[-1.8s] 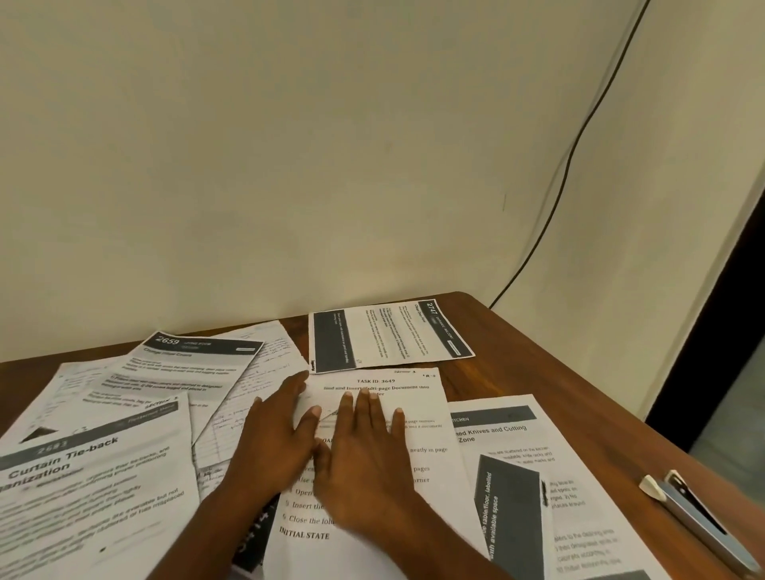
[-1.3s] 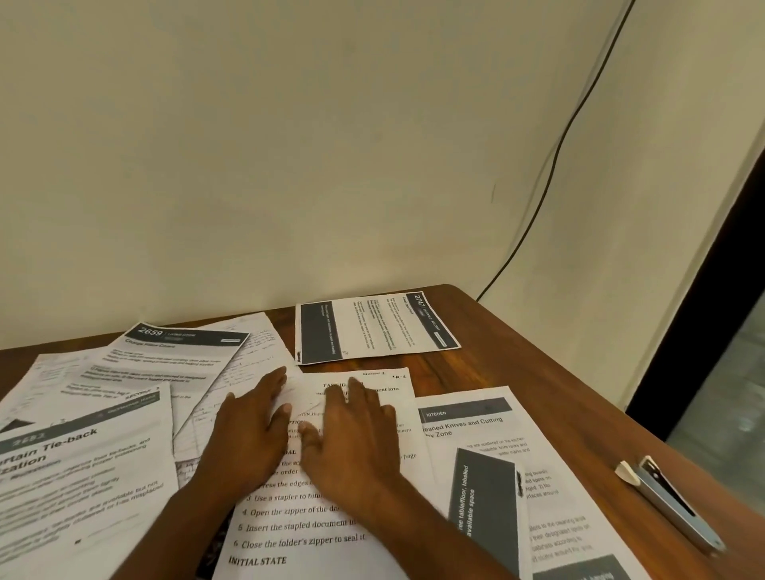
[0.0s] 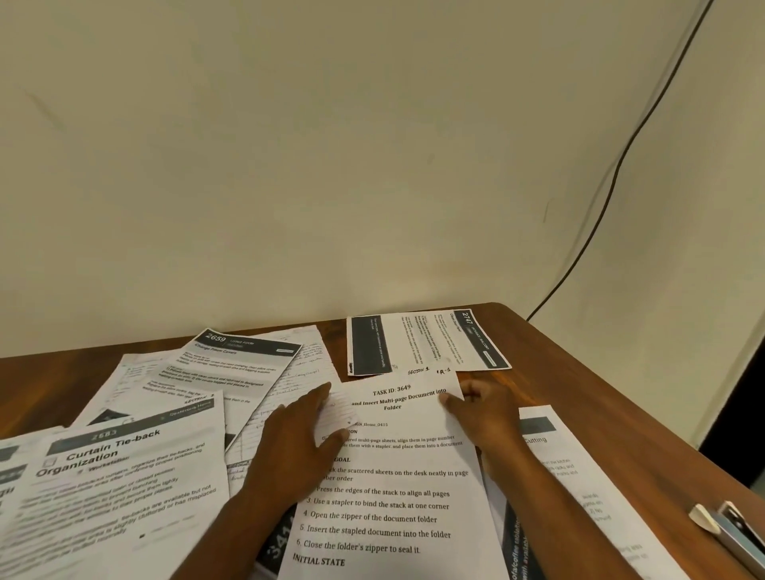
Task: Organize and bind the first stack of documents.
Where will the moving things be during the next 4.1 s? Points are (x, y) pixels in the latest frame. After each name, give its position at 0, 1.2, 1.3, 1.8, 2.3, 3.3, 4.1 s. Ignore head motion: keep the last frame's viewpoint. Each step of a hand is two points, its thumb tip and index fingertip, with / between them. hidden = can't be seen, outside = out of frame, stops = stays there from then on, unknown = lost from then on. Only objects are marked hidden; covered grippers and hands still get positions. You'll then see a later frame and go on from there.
white Task ID 3649 sheet: (394, 484) (375, 484) (365, 488) (370, 483) (367, 465) (360, 472) (362, 473)
2946 kitchen knives sheet: (580, 496) (580, 496) (580, 496) (580, 496) (580, 496) (580, 496) (561, 495)
left hand: (346, 425)/(324, 379) (324, 408)/(312, 383) (319, 408)/(309, 388) (319, 408)/(314, 390) stops
right hand: (439, 394)/(443, 394) (415, 382)/(417, 373) (408, 388)/(410, 378) (407, 397)/(408, 383) (415, 385)/(421, 377) (437, 452)/(438, 424) (508, 432)/(529, 405)

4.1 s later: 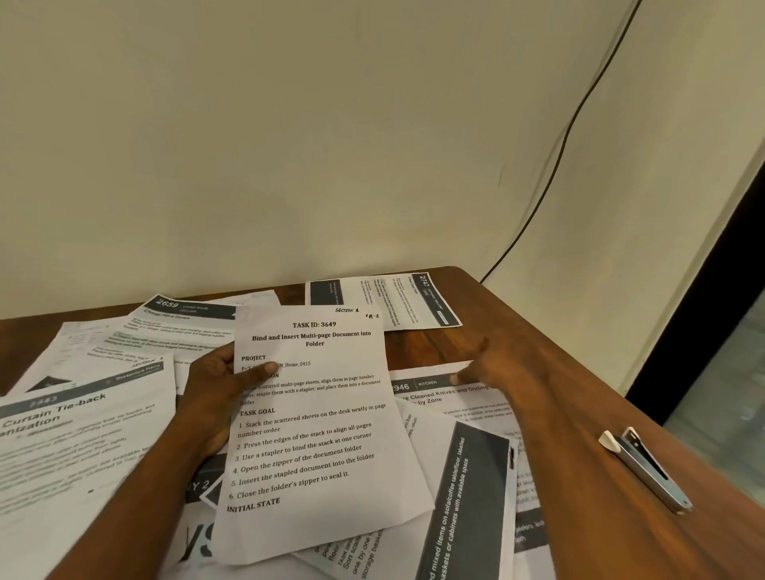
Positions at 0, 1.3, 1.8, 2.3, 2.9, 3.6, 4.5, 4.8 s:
white Task ID 3649 sheet: (317, 425) (318, 422) (317, 418) (311, 415) (253, 373) (164, 377) (280, 418) (286, 420)
2946 kitchen knives sheet: (484, 425) (479, 373) (506, 275) (462, 335) (373, 431) (388, 427) (397, 403) (390, 413)
left hand: (277, 371)/(272, 347) (277, 370)/(273, 345) (274, 371)/(270, 348) (276, 368)/(270, 348) (222, 334)/(212, 312) (102, 320)/(102, 309) (244, 354)/(243, 343) (250, 350)/(249, 335)
right hand: (451, 380)/(472, 357) (520, 287)/(524, 286) (603, 227)/(603, 231) (532, 239)/(538, 238) (395, 334)/(397, 326) (414, 330)/(415, 323) (413, 303)/(402, 304) (395, 305)/(382, 307)

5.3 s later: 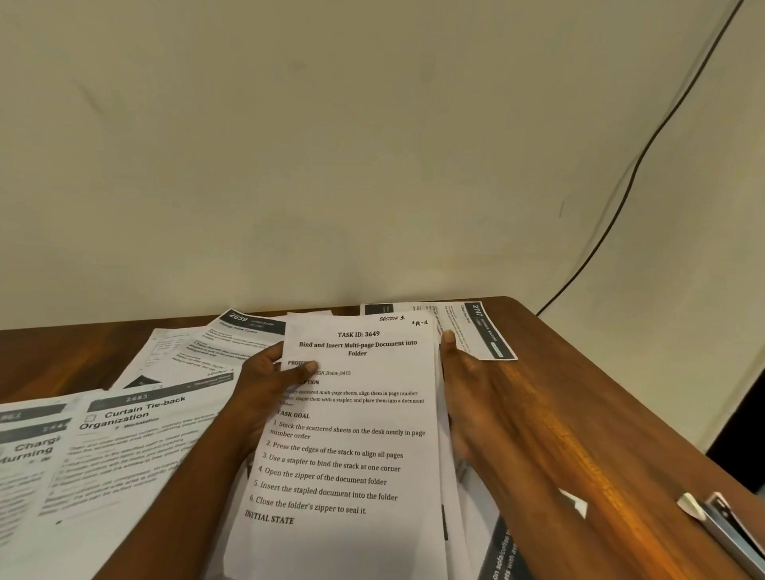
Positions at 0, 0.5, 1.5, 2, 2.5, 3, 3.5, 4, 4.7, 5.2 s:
white Task ID 3649 sheet: (349, 440) (368, 440) (321, 424) (278, 402) (230, 485) (232, 477) (229, 476) (226, 475) (240, 464) (267, 467)
3414 living room sheet: (490, 532) (490, 532) (490, 532) (422, 527) (421, 521) (403, 522) (420, 459) (460, 432) (431, 431) (426, 398)
left hand: (321, 368)/(316, 346) (331, 370)/(326, 348) (294, 376)/(294, 362) (231, 358)/(239, 342) (198, 434)/(207, 412) (191, 428)/(198, 401) (200, 424)/(202, 402) (200, 424)/(201, 400) (196, 416)/(206, 391) (233, 427)/(246, 392)
right hand: (445, 333)/(428, 327) (416, 368)/(414, 351) (412, 388)/(415, 377) (400, 450)/(421, 415) (430, 424)/(446, 421) (409, 436)/(423, 416) (448, 382)/(457, 378) (494, 347)/(491, 341) (472, 349)/(473, 338) (484, 326)/(484, 317)

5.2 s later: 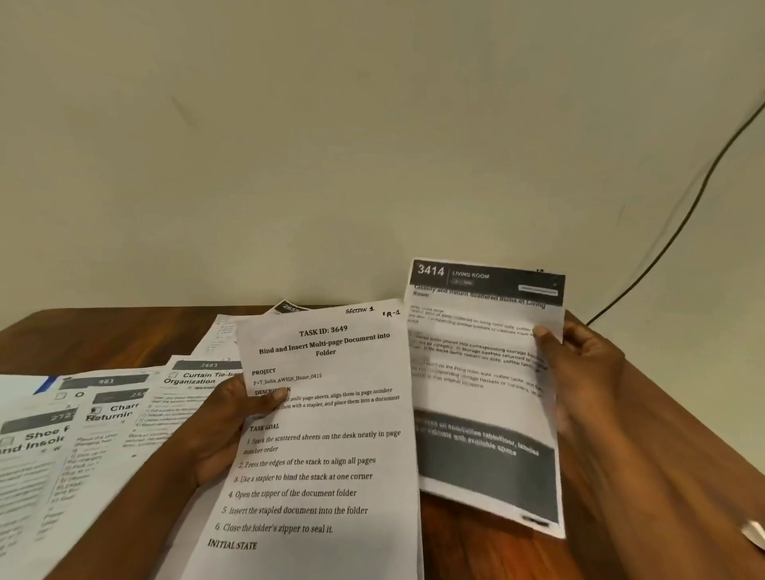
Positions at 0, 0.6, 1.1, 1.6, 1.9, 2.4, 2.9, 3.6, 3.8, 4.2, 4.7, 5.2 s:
white Task ID 3649 sheet: (320, 445) (322, 451) (332, 446) (347, 445) (360, 443) (365, 447) (387, 439) (241, 413) (135, 517) (104, 551) (103, 542) (107, 541)
3414 living room sheet: (484, 389) (436, 410) (449, 435) (451, 451) hidden hidden hidden hidden hidden hidden hidden hidden
WS 14 balcony sheet: outside outside outside outside outside outside outside outside outside outside (370, 542) (458, 510)
white shoe rack task sheet: hidden hidden hidden hidden hidden hidden hidden hidden hidden outside outside (360, 548)
left hand: (295, 404)/(302, 376) (285, 403)/(302, 378) (300, 397)/(302, 377) (307, 398)/(312, 382) (315, 392)/(317, 371) (328, 408)/(335, 386) (334, 403)/(340, 384) (195, 376)/(199, 353) (121, 446)/(119, 436) (86, 498)/(105, 481) (81, 518)/(109, 485) (96, 504)/(113, 481)
right hand: (533, 329)/(534, 321) (474, 356)/(476, 348) (451, 360)/(443, 351) (432, 358)/(417, 363) (402, 379)/(405, 357) (416, 402)/(405, 362) (428, 396)/(417, 366) (358, 409)/(370, 403) (331, 527)/(361, 415) (371, 513)/(389, 452) (443, 443)/(444, 440) (448, 428)/(448, 375)

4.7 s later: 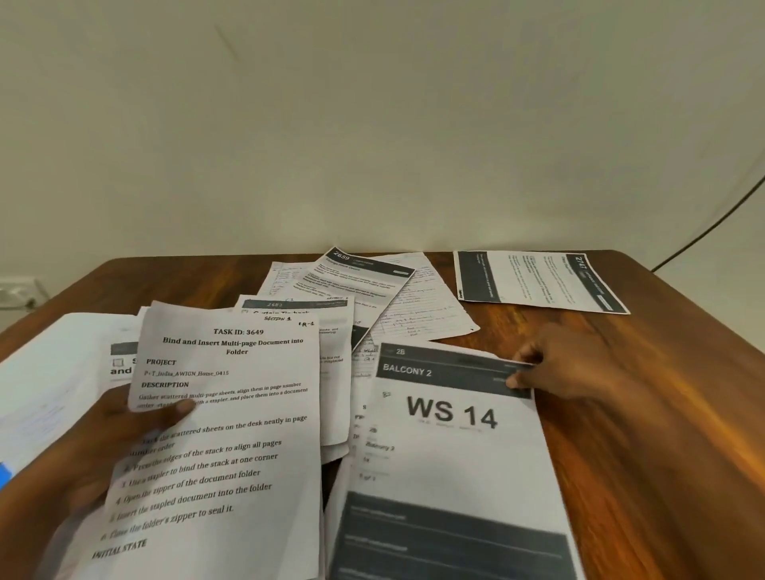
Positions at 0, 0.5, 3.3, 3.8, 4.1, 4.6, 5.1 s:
white Task ID 3649 sheet: (215, 448) (218, 448) hidden hidden hidden (237, 436) (226, 448)
WS 14 balcony sheet: (452, 460) (530, 438) (494, 464) stops
2747 clean door panel sheet: (534, 280) (534, 280) (534, 280) (520, 286) (510, 291) (489, 300) (363, 387)
white shoe rack task sheet: (341, 490) (427, 470) (561, 395) stops
right hand: (509, 381)/(510, 378) (515, 367)/(514, 316) unknown

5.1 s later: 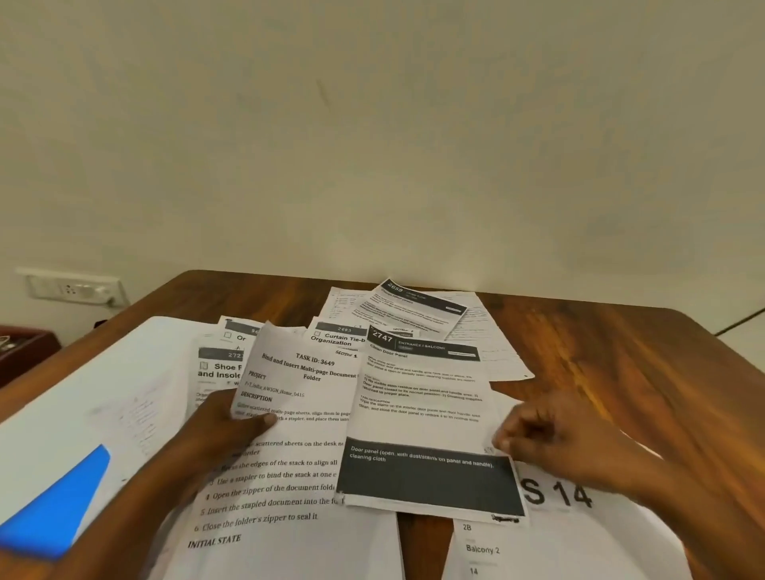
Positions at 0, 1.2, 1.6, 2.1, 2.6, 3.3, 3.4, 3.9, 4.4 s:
white Task ID 3649 sheet: (293, 460) (290, 456) (294, 453) (322, 412) (311, 351) (413, 403) (424, 402) (439, 413) (445, 416)
2747 clean door panel sheet: (428, 419) (429, 461) (435, 465) (445, 425) (467, 407) (523, 412) (528, 414) hidden hidden
left hand: (275, 422)/(281, 411) (277, 421)/(282, 410) (283, 416)/(287, 402) (305, 368)/(302, 358) (288, 318)/(290, 299) (397, 364)/(391, 353) (394, 366)/(394, 356) (403, 375)/(402, 352) (406, 401)/(411, 378)
right hand: (500, 445)/(494, 449) (493, 444)/(493, 435) (487, 441)/(489, 427) (473, 390)/(470, 380) (501, 374)/(498, 369) (518, 354)/(501, 358) (517, 353)/(496, 359) (489, 366)/(479, 359) (490, 377)/(485, 360)

